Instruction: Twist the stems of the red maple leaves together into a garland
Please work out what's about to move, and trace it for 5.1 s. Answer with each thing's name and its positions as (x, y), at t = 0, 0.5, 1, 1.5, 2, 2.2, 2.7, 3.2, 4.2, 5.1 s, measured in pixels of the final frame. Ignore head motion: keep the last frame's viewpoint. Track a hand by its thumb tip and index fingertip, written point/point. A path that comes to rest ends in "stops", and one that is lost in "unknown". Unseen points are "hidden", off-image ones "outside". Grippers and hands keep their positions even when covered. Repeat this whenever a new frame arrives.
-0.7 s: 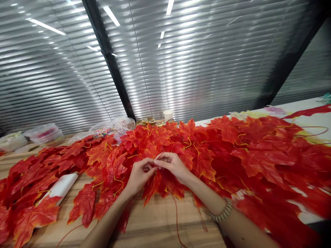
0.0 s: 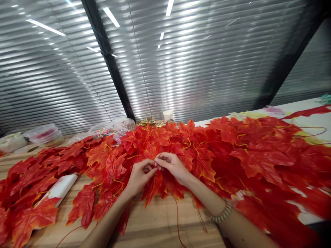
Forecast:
red maple leaf sprig with yellow stem: (159, 184) (160, 185) (160, 186) (160, 188) stops
thin red cord: (177, 208) (182, 208) (183, 208) (184, 209) stops
left hand: (157, 169)/(158, 168) (159, 169)/(160, 169) (159, 170)/(159, 172) (160, 171)/(160, 174) (160, 171)/(161, 175) (160, 172)/(160, 177) (159, 172)/(161, 178) (158, 174)/(158, 180) (158, 175)/(156, 182) (158, 175)/(160, 178)
right hand: (156, 160)/(156, 163) (157, 157)/(156, 163) (156, 159)/(155, 164) (155, 162)/(156, 167) (155, 163)/(155, 168) (154, 164)/(154, 168) (153, 165)/(152, 169) (153, 168)/(151, 171) (151, 171)/(152, 174) (151, 172)/(153, 175)

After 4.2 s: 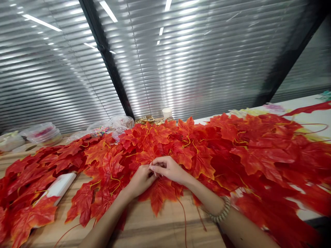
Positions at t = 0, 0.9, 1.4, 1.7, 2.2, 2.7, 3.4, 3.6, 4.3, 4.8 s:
left hand: (157, 173)/(155, 180) (157, 173)/(159, 176) stops

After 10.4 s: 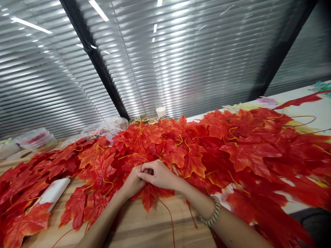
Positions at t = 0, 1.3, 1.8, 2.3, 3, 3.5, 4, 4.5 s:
red maple leaf sprig with yellow stem: (150, 192) (150, 194) (151, 192) (152, 182) (150, 180) (151, 180) stops
thin red cord: (169, 210) (169, 210) (168, 208) (167, 202) (167, 200) (166, 200) stops
left hand: (147, 176)/(150, 178) (146, 177)/(150, 178) (146, 174)/(147, 178) (150, 168)/(151, 167) (148, 166)/(149, 163) (150, 167)/(149, 158) (152, 169)/(148, 156) (153, 169)/(150, 158)
right hand: (140, 175)/(141, 179) (139, 178)/(141, 181) (140, 171)/(142, 176) (148, 153)/(149, 159) (149, 152)/(151, 157) (147, 157)/(150, 158) (150, 155)/(153, 156) (150, 155)/(154, 156)

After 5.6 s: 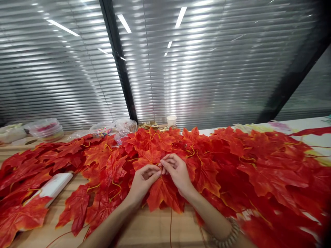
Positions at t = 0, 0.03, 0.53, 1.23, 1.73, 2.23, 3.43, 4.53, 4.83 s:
red maple leaf sprig with yellow stem: (163, 188) (163, 188) (161, 186) (157, 188) (159, 189) (157, 184) (156, 184) (159, 185) (159, 186)
thin red cord: (171, 212) (172, 212) (170, 210) (169, 211) (168, 209) (167, 207) (168, 206) (171, 209) (171, 210)
left hand: (161, 173)/(160, 171) (161, 173)/(160, 171) (158, 169)/(157, 166) (158, 171)/(158, 164) (157, 171)/(156, 165) (153, 168)/(152, 163) (155, 171)/(156, 160) (157, 172)/(155, 159) (157, 173)/(156, 160)
right hand: (162, 160)/(164, 161) (162, 160)/(164, 161) (158, 164)/(158, 165) (157, 168)/(156, 169) (157, 167)/(155, 168) (156, 168)/(156, 167) (157, 167)/(157, 165) stops

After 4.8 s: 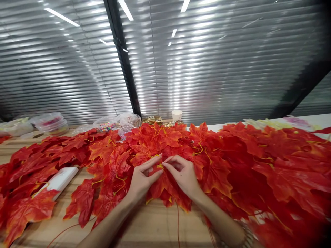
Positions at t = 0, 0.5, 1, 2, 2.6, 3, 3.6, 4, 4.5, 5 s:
red maple leaf sprig with yellow stem: (165, 185) (164, 185) (165, 187) (164, 189) (165, 184) (165, 185) (161, 180) (161, 179) (163, 180) (164, 179)
left hand: (163, 170)/(161, 157) (162, 171)/(161, 158) (164, 173)/(162, 159) (163, 171)/(159, 158) (164, 171)/(161, 160) (162, 171)/(159, 163) (158, 164)/(155, 163) (164, 170)/(160, 159) (165, 168)/(165, 164) (165, 168)/(165, 165)
right hand: (165, 163)/(163, 164) (164, 165)/(162, 166) (164, 165)/(162, 167) (162, 168)/(159, 169) (167, 161)/(167, 161) (166, 161)/(165, 161) (169, 158)/(170, 157) (169, 158)/(170, 157) (166, 161)/(167, 161) (165, 162)/(167, 163)

